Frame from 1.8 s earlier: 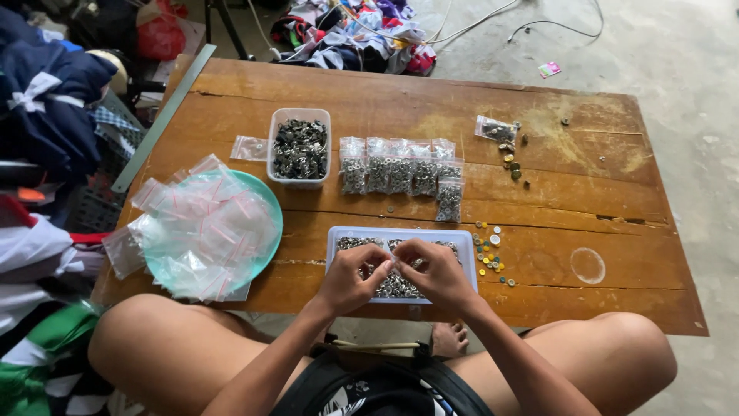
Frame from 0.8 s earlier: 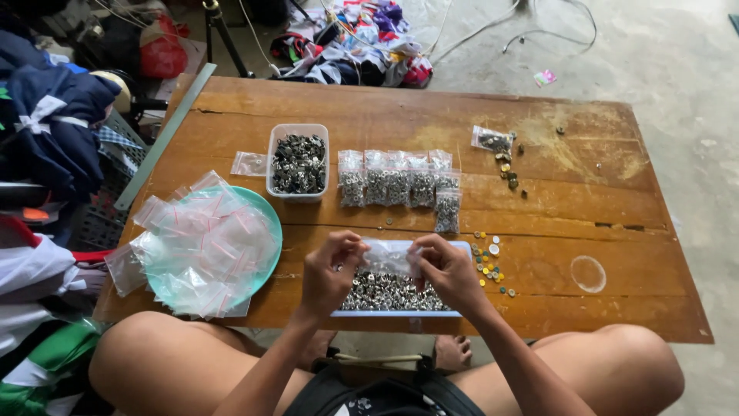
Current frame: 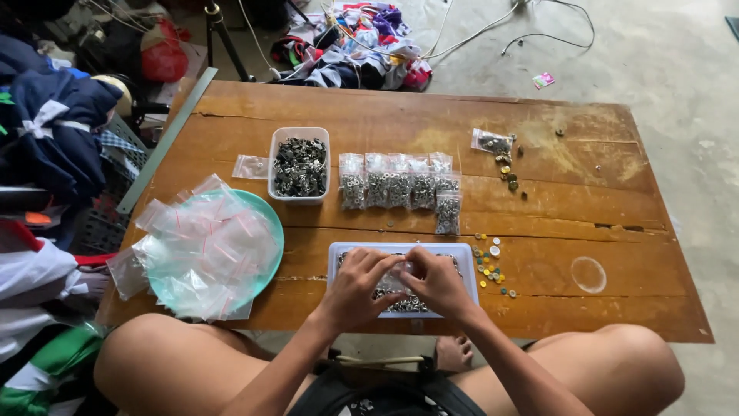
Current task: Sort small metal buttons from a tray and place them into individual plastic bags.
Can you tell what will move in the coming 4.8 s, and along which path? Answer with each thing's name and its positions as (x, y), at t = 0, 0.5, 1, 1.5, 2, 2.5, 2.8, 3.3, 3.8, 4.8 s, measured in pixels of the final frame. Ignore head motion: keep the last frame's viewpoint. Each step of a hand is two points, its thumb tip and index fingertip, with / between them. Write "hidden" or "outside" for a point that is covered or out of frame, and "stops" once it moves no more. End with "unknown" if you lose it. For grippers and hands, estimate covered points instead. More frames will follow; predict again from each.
small clear zip bag: (393, 278) (399, 282) (401, 283) (398, 279) (388, 272) (388, 269) (385, 266) (387, 266) (388, 269) (381, 266)
left hand: (406, 297)/(406, 259) (405, 299)/(410, 269) (406, 298)/(411, 268) (406, 292)/(405, 267) (401, 289)/(402, 258) (399, 284)/(399, 253) (399, 281)/(398, 252) (400, 282)/(399, 253) (399, 283)/(401, 254) (399, 276)/(397, 249)
right hand: (400, 275)/(400, 269) (393, 283)/(396, 281) (398, 276)/(392, 280) (416, 277)/(408, 270) (404, 312)/(404, 299) (402, 295)/(406, 289) (412, 283)/(404, 287) (418, 290)/(407, 289) (424, 287)/(418, 286) (423, 270)/(423, 265)

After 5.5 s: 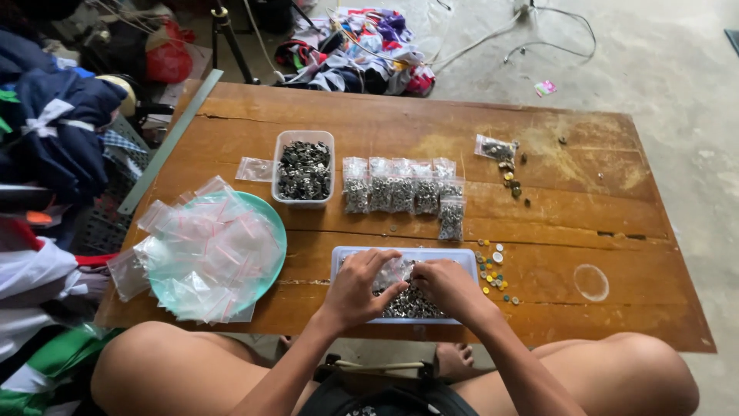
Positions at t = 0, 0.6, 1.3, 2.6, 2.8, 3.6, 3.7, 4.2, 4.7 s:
right hand: (418, 284)/(417, 282) (415, 291)/(407, 289) (417, 278)/(408, 268) (430, 285)/(426, 277) (416, 303)/(413, 284) (422, 290)/(415, 289) (421, 287)/(414, 289) (429, 279)/(419, 270) (422, 271)/(407, 265)

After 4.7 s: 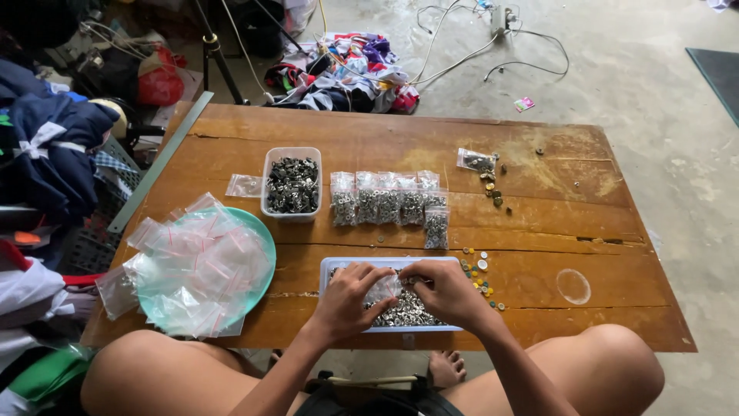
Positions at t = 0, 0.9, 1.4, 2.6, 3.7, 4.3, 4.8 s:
right hand: (411, 282)/(397, 276) (397, 288)/(392, 275) (396, 285)/(394, 268) (406, 298)/(399, 297) (408, 273)/(393, 265) (395, 286)/(386, 280) (404, 269)/(401, 266)

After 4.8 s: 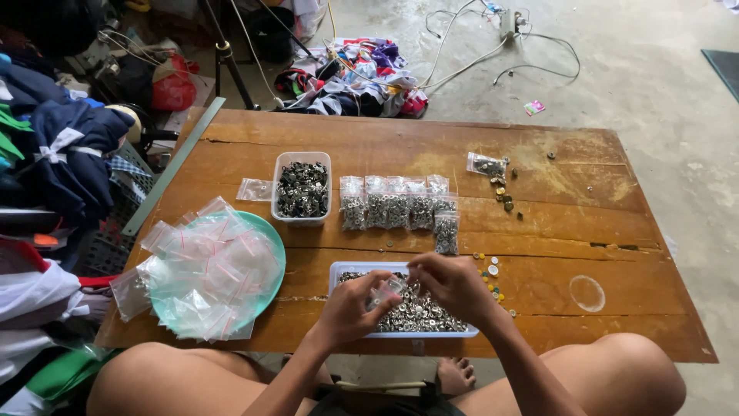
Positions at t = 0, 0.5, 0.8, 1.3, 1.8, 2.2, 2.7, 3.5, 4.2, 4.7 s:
small clear zip bag: (387, 291) (384, 288) (378, 288) (383, 288) (388, 294) (377, 288) (381, 291) (388, 296) (379, 289) (370, 279)
left hand: (400, 302)/(394, 283) (401, 302)/(390, 277) (396, 296)/(387, 277) (401, 299)/(391, 278) (406, 305)/(396, 282) (394, 294)/(385, 277) (400, 302)/(392, 288) (400, 306)/(397, 285) (396, 294)/(392, 282) (390, 282)/(383, 270)
right hand: (412, 274)/(408, 271) (401, 305)/(403, 304) (403, 305)/(400, 302) (411, 283)/(406, 275) (403, 292)/(400, 285) (410, 296)/(406, 281) (411, 303)/(406, 301) (412, 291)/(403, 285) (413, 280)/(407, 277) (397, 308)/(384, 291)

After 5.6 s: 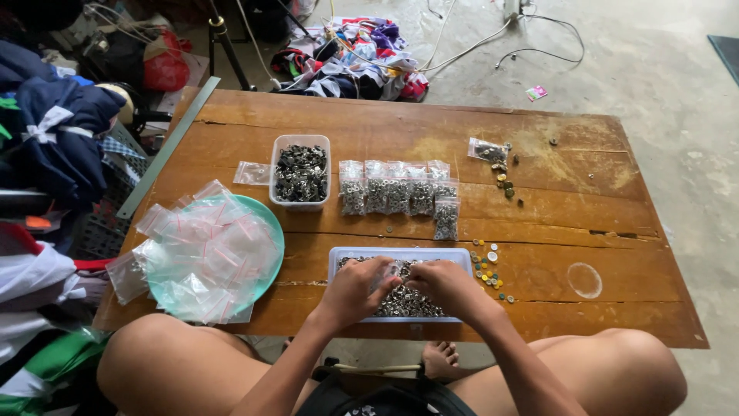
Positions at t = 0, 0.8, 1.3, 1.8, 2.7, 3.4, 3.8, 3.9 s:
right hand: (412, 285)/(411, 285) (429, 279)/(430, 284) (418, 288)/(420, 281) (421, 286)/(414, 281) (418, 280)/(412, 280) (421, 283)/(413, 278) (418, 258)/(409, 247) (414, 258)/(405, 249)

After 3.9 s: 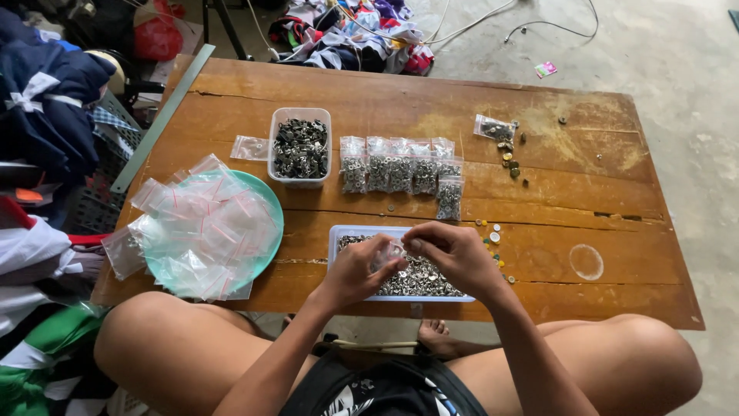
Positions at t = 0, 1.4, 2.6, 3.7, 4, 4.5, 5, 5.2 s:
left hand: (402, 263)/(399, 249) (400, 268)/(397, 254) (396, 249)/(390, 249) (406, 275)/(401, 260) (407, 283)/(405, 261) (402, 285)/(407, 255) (400, 278)/(403, 260) (402, 279)/(397, 263)
right hand: (413, 245)/(404, 236) (413, 240)/(408, 230) (419, 260)/(413, 254) (408, 261)/(398, 247) (411, 255)/(400, 246) (420, 254)/(407, 242) (415, 253)/(404, 248) (408, 268)/(404, 254)

